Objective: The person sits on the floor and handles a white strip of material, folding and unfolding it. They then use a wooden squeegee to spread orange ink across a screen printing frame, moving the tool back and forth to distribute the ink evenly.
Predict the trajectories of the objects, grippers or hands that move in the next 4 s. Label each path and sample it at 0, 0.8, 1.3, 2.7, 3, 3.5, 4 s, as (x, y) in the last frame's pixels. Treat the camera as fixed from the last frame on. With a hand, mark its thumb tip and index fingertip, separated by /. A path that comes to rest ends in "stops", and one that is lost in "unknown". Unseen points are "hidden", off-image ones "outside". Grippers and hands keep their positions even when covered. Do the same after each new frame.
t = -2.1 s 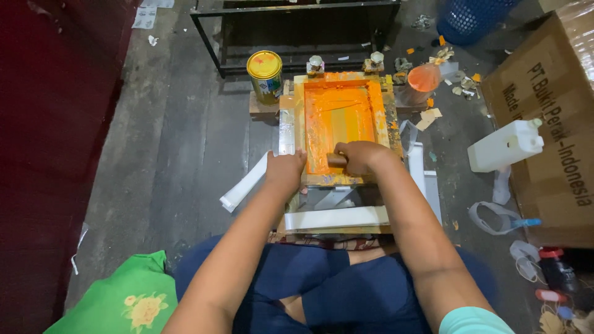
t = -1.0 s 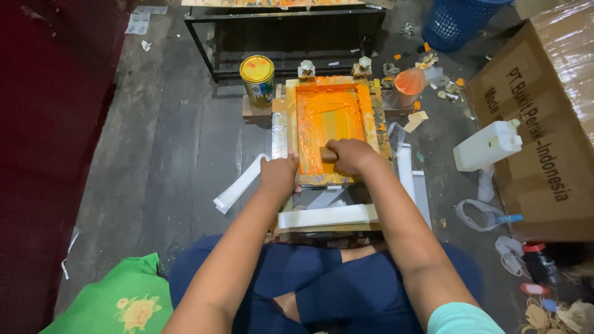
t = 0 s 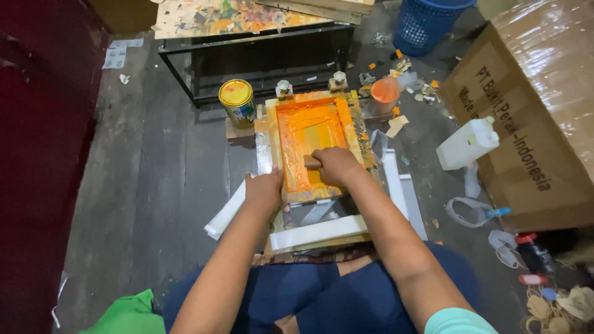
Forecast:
wooden squeegee: (316, 162) (317, 148) (319, 173) (360, 185) (361, 175) (360, 178) (369, 152)
orange-inked screen printing frame: (314, 146) (314, 145) (314, 146) (320, 154) (320, 149) (321, 151) (326, 134)
left hand: (284, 207)/(283, 172) (286, 211)/(281, 161) (288, 206)/(283, 178) (289, 213)/(281, 200) (290, 218)/(281, 205) (326, 224)/(328, 214) (334, 204)/(328, 194)
right hand: (322, 167)/(312, 157) (325, 153)/(314, 147) (332, 180)/(314, 168) (373, 194)/(355, 175) (365, 187)/(351, 165) (350, 197)/(349, 165) (358, 175)/(360, 142)

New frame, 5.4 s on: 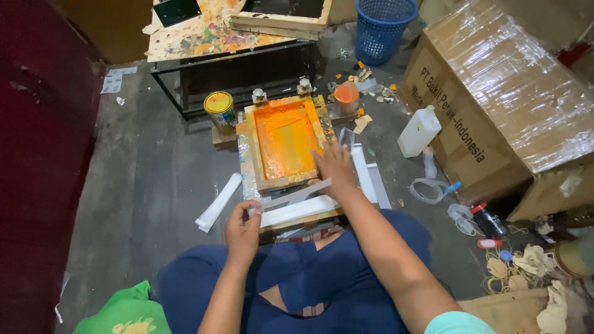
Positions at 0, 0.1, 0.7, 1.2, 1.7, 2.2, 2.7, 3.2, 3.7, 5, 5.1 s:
translucent white strip: (293, 196) (294, 195) (306, 202) (294, 205) (277, 207) (279, 203) (279, 201) (275, 198) (267, 214) (223, 195) (219, 192)
left hand: (255, 212)/(258, 205) (258, 211)/(259, 205) (278, 221)/(276, 207) (265, 220)/(261, 208) (245, 219)/(242, 208) (237, 221)/(244, 210) (243, 222)/(241, 206) (240, 211)/(227, 196) (283, 207)/(280, 195) (203, 217)/(205, 209) (198, 217)/(200, 210)
right hand: (308, 181)/(314, 152) (297, 197)/(296, 169) (277, 211)/(272, 198) (297, 197)/(293, 190) (316, 195)/(309, 187) (320, 192)/(316, 186) (314, 193)/(318, 174) (313, 193)/(317, 188) (306, 202)/(308, 196) (239, 168)/(240, 169) (227, 168)/(227, 167)

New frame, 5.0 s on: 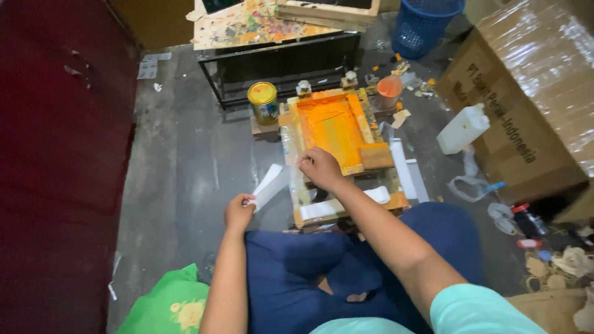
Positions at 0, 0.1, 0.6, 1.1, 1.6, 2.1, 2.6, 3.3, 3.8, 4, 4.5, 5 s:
translucent white strip: (273, 186) (268, 183) (261, 193) (260, 193) (262, 196) (262, 188) stops
left hand: (253, 207)/(254, 199) (246, 206)/(247, 200) (242, 210)/(243, 206) (243, 208)/(241, 203) (247, 213)/(242, 203) (254, 200)/(242, 194) (292, 203)/(283, 186) (321, 219)/(316, 202) stops
right hand: (302, 163)/(301, 163) (287, 162)/(287, 160) (272, 166)/(268, 167) (270, 169)/(267, 165) (268, 175)/(269, 172) (268, 182)/(258, 165) (343, 186)/(338, 170) (377, 207)/(368, 191) stops

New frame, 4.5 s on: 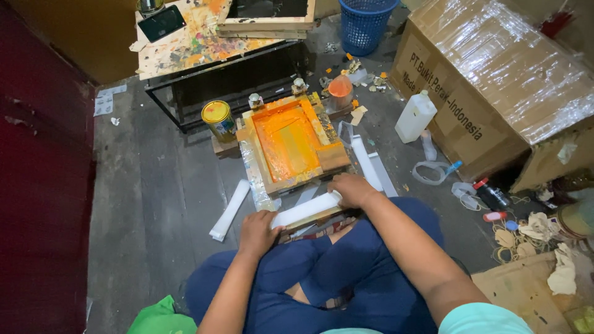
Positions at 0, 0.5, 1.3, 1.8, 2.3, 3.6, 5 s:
translucent white strip: hidden hidden (304, 210) (305, 209) (302, 210) (309, 189) (303, 193)
left hand: (282, 227)/(277, 213) (283, 228)/(277, 213) (284, 228)/(277, 213) (283, 230)/(276, 215) (279, 226)/(274, 226) (271, 206)/(272, 204) (264, 208)/(261, 202)
right hand: (340, 203)/(332, 193) (338, 206)/(331, 194) (336, 205)/(328, 193) (333, 200)/(331, 197) (332, 198)/(330, 198) (310, 197)/(310, 200) (330, 183)/(324, 175)

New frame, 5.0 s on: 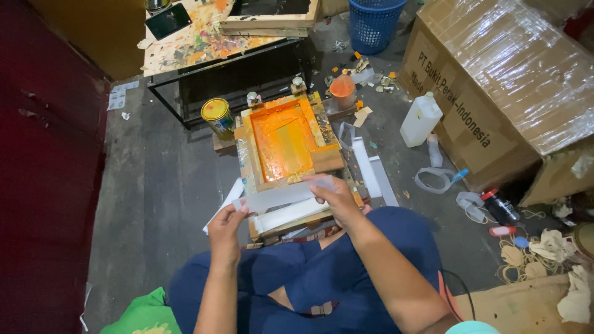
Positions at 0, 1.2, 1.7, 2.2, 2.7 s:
translucent white strip: (283, 195) (276, 215) (299, 217) (296, 215) (297, 204)
left hand: (243, 208)/(241, 202) (267, 220)/(263, 203) (257, 232)/(253, 219) (252, 232)/(249, 222) (251, 223)/(251, 206)
right hand: (311, 186)/(306, 177) (321, 204)/(321, 196) (341, 206)/(342, 199) (341, 206)/(340, 199) (337, 194)/(345, 172)

